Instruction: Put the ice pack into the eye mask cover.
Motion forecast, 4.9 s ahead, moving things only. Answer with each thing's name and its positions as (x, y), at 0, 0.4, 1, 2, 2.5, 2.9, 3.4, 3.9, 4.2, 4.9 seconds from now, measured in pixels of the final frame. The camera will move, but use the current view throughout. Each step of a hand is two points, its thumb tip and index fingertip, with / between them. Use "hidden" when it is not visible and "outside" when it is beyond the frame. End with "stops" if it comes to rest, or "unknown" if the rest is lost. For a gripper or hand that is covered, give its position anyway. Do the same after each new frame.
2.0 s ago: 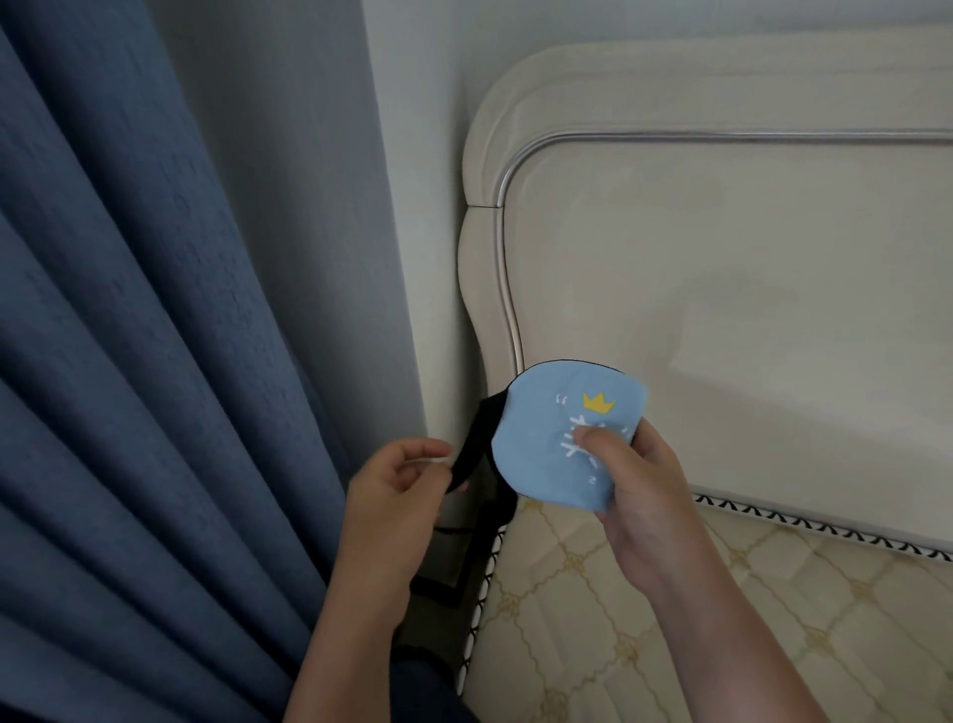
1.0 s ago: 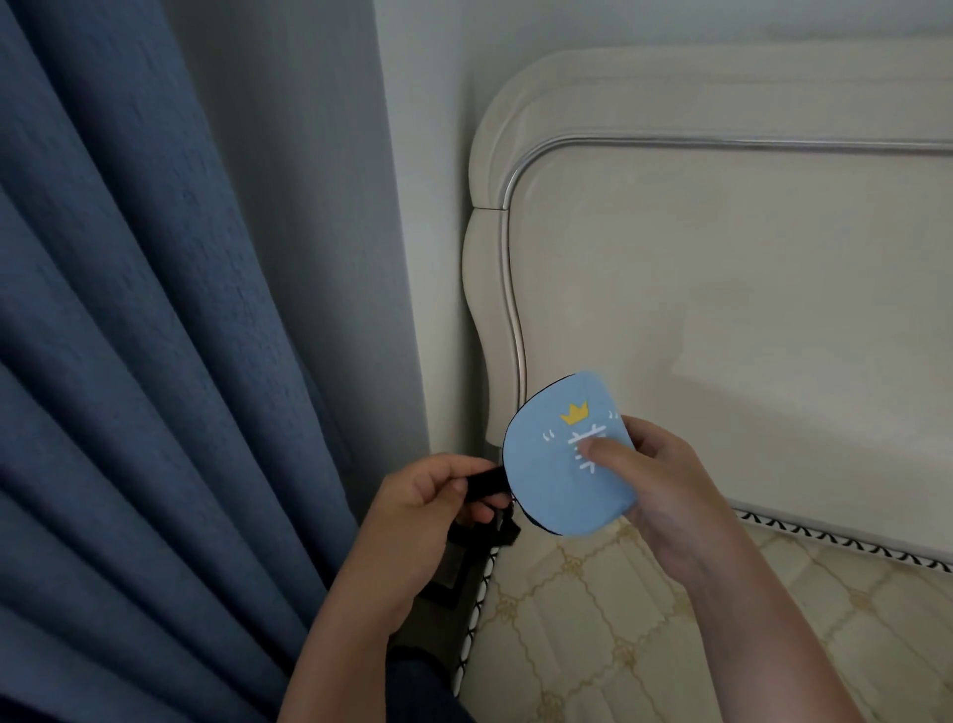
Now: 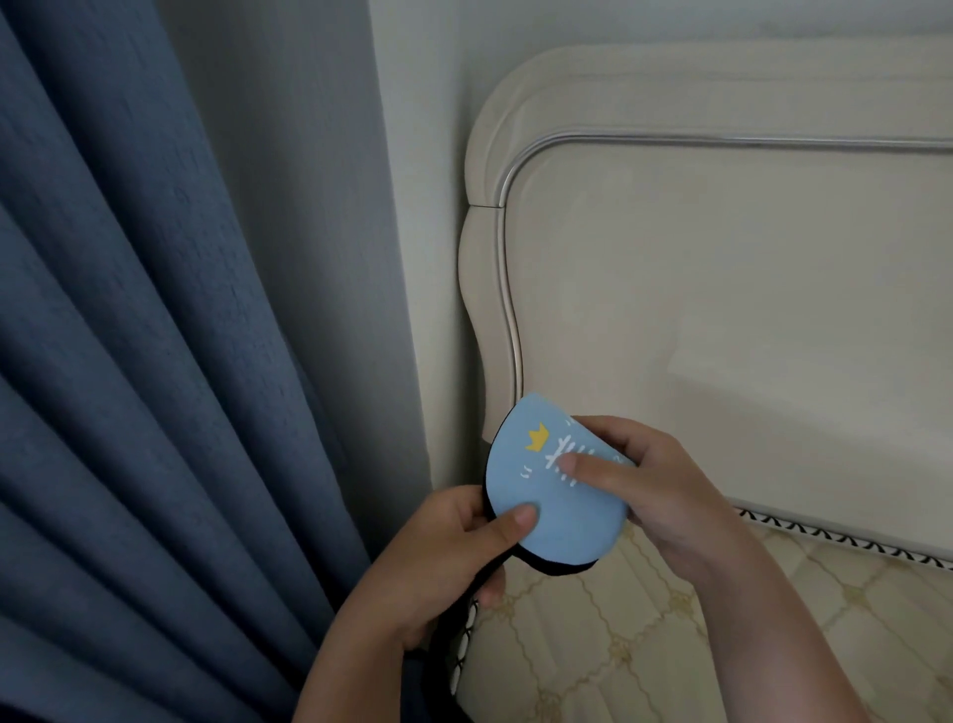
light blue eye mask with black strap: (554, 483) (538, 459) (540, 438) (555, 425) (563, 425) (613, 394) (675, 381) (689, 392) (684, 399) (679, 410)
left hand: (538, 505)/(545, 519) (504, 488)/(521, 491) (516, 478)/(540, 521) (521, 467)/(538, 513) (519, 495)/(545, 529) (477, 516)/(517, 517) (451, 486)/(457, 477) (422, 447)/(449, 439) (422, 447)/(451, 436) (441, 445)/(457, 466)
right hand: (554, 455)/(547, 429) (535, 461)/(516, 434) (509, 461)/(498, 448) (558, 427)/(533, 400) (560, 415)/(532, 401) (608, 383)/(609, 364) (666, 367)/(678, 354) (683, 378)/(691, 371) (677, 385)/(685, 377) (672, 394)/(678, 391)

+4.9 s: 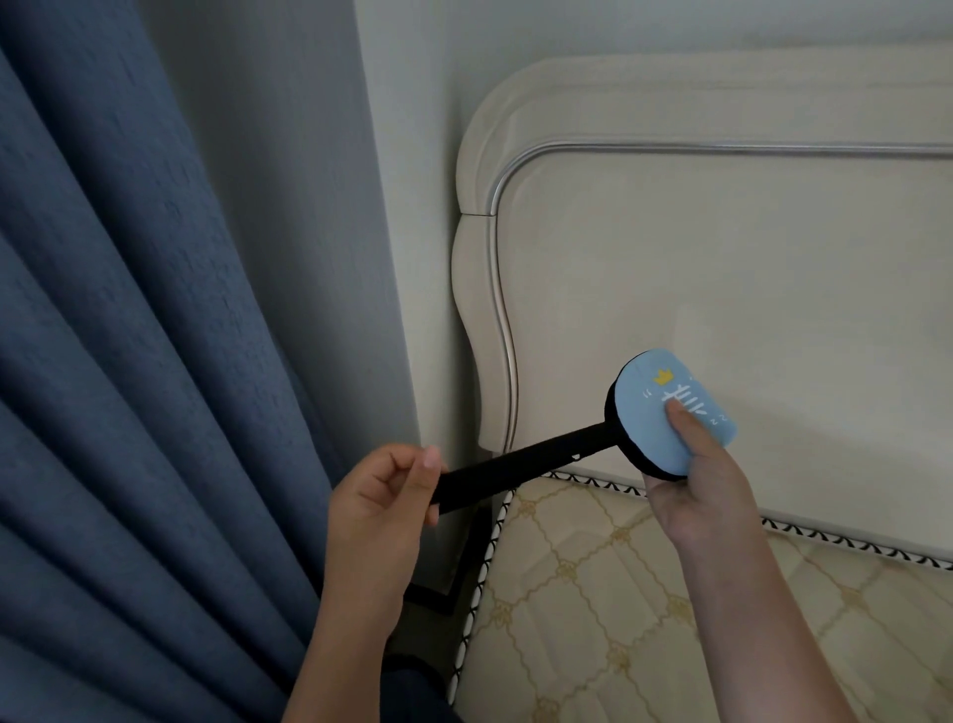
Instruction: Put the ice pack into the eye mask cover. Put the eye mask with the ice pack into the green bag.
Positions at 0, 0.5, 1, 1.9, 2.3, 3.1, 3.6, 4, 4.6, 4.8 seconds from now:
light blue eye mask with black strap: (667, 414) (591, 422) (546, 438) (484, 456) (318, 492) outside hidden hidden hidden hidden
left hand: (431, 454)/(447, 474) (509, 470)/(509, 464) (507, 494)/(521, 504) (475, 484)/(477, 449) (289, 510)/(314, 466) outside unknown
right hand: (661, 399)/(668, 395) (585, 413)/(585, 393) (541, 434)/(539, 406) (476, 450)/(478, 423) (305, 498)/(302, 463) outside unknown

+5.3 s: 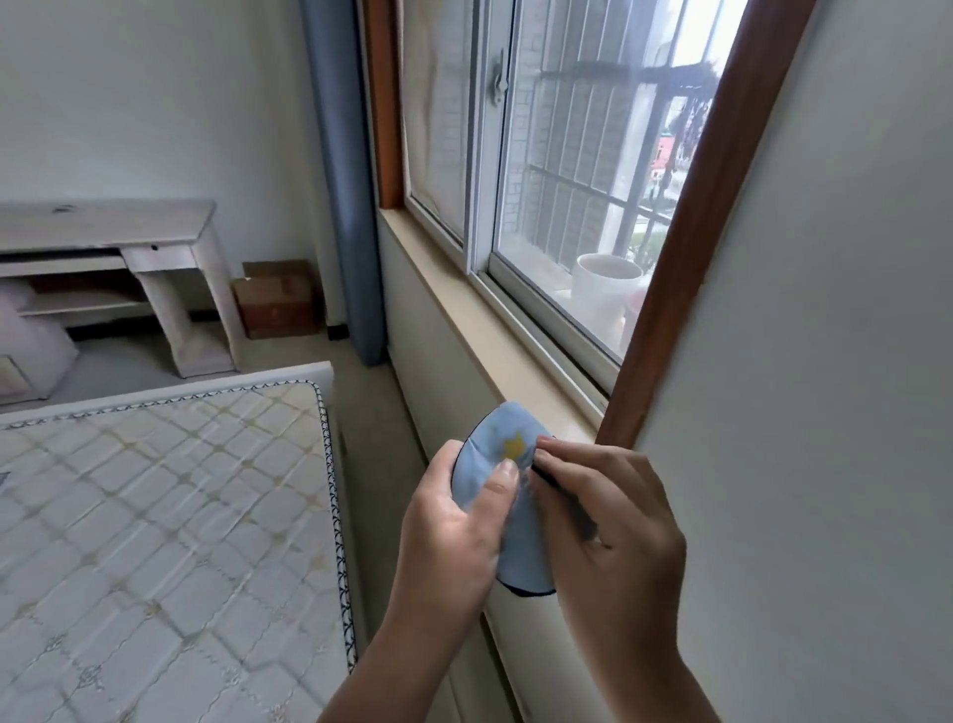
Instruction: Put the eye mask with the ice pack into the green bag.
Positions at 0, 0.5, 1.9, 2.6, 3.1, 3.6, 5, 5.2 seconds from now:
light blue eye mask with black strap: (514, 495) (387, 340) (364, 230) (306, 184) (273, 157) (231, 164) outside outside
left hand: (515, 452)/(511, 474) (384, 305)/(394, 319) (356, 229)/(359, 237) (300, 186)/(301, 192) (269, 157)/(268, 159) (226, 162)/(226, 167) outside outside
right hand: (536, 460)/(538, 458) (397, 323)/(388, 324) (365, 219)/(359, 225) (308, 175)/(302, 178) (275, 154)/(270, 153) (232, 156)/(226, 163) outside outside

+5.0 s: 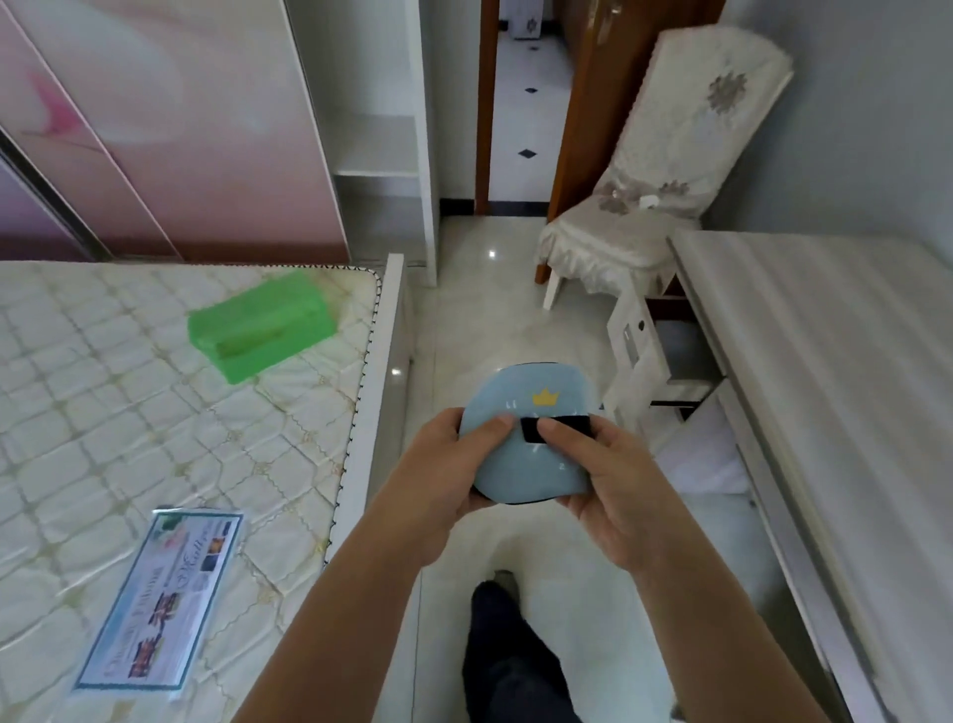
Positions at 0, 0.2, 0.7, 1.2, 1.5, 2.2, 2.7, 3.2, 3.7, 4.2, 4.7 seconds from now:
light blue eye mask with black strap: (527, 432) (525, 307) (451, 154) (403, 67) (398, 40) (308, 26) (201, 54) (181, 114) (170, 159) (225, 246) (250, 294)
left hand: (507, 413)/(507, 416) (503, 282)/(506, 296) (436, 139)/(440, 150) (390, 52)/(393, 67) (386, 26)/(389, 42) (299, 17)/(299, 25) (196, 46)/(193, 61) (176, 110)/(175, 127) (164, 153)/(164, 168) (248, 269)/(257, 285) (274, 311)/(286, 334)
right hand: (537, 429)/(525, 413) (533, 290)/(522, 287) (453, 144)/(448, 144) (404, 56)/(398, 59) (398, 29)/(391, 29) (305, 22)/(300, 22) (195, 50)/(190, 45) (172, 107)/(168, 107) (164, 153)/(165, 167) (220, 242)/(223, 254) (248, 290)/(247, 298)

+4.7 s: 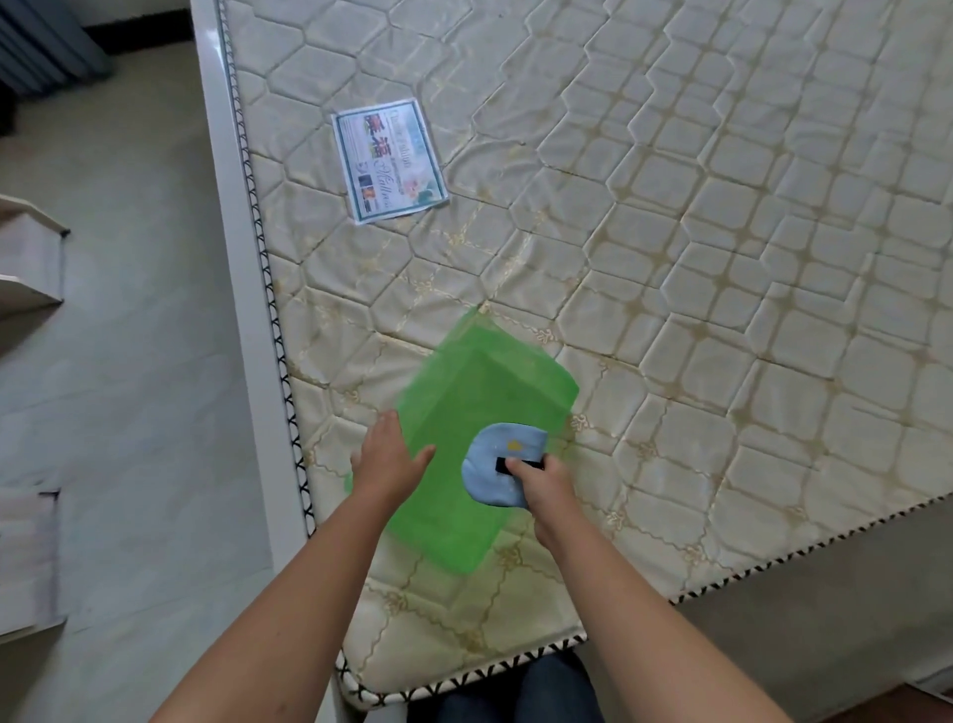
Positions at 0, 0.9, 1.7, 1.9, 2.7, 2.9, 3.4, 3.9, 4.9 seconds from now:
light blue eye mask with black strap: (502, 464) (500, 461) (601, 461) (676, 471) outside outside outside outside outside
translucent green bag: (462, 441) (466, 452) (542, 452) (602, 452) outside outside outside outside outside
left hand: (431, 441)/(388, 408) (441, 423)/(425, 420) (522, 413)/(486, 405) (593, 417)/(545, 398) outside outside outside outside outside
right hand: (503, 463)/(507, 457) (489, 450)/(534, 456) (591, 451)/(595, 442) (666, 455)/(665, 447) outside outside outside outside outside

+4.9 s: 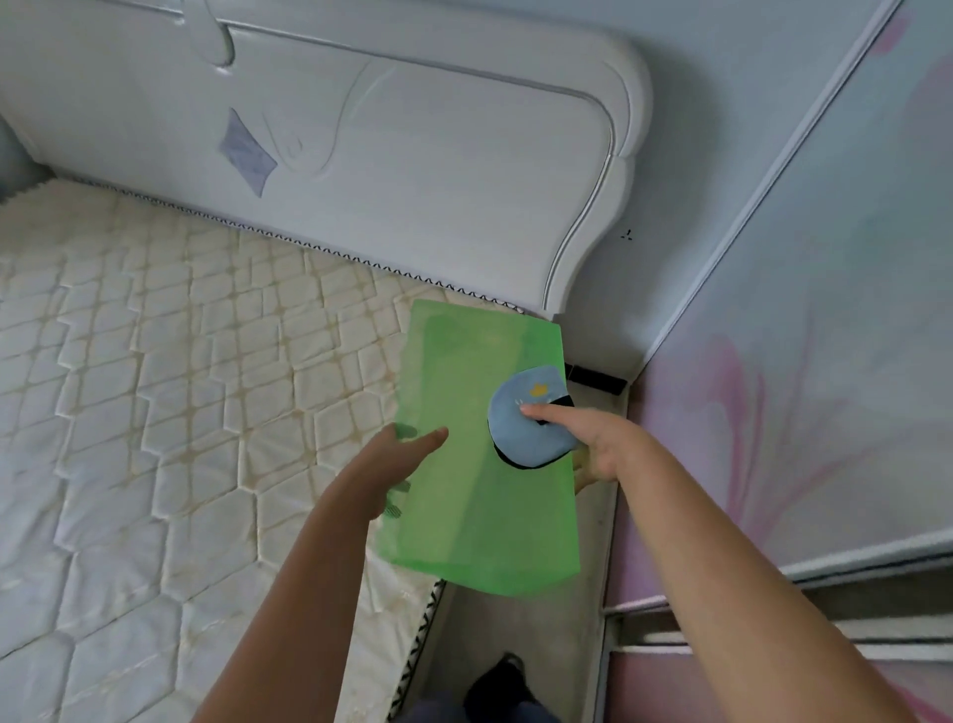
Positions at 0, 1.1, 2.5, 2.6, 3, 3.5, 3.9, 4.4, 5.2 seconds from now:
light blue eye mask with black strap: (532, 417) (537, 215) (453, 276) (450, 284) (451, 289) (450, 284) (452, 282) (445, 290) (455, 270)
translucent green bag: (481, 446) (518, 204) (457, 286) (448, 294) (440, 295) (445, 284) stops
left hand: (446, 428)/(417, 439) (486, 213)/(467, 235) (439, 304)/(431, 319) (437, 316)/(429, 331) (439, 329)/(435, 338) (460, 319)/(465, 332) (458, 319)/(460, 334) (458, 318)/(458, 340) (446, 268)/(454, 270)
right hand: (510, 412)/(526, 428) (526, 195)/(541, 226) (450, 272)/(452, 274) (445, 281)/(451, 281) (445, 287)/(454, 278) (444, 283)/(446, 270) (455, 272)/(459, 267) (451, 293)/(458, 285) (459, 268)/(461, 266)

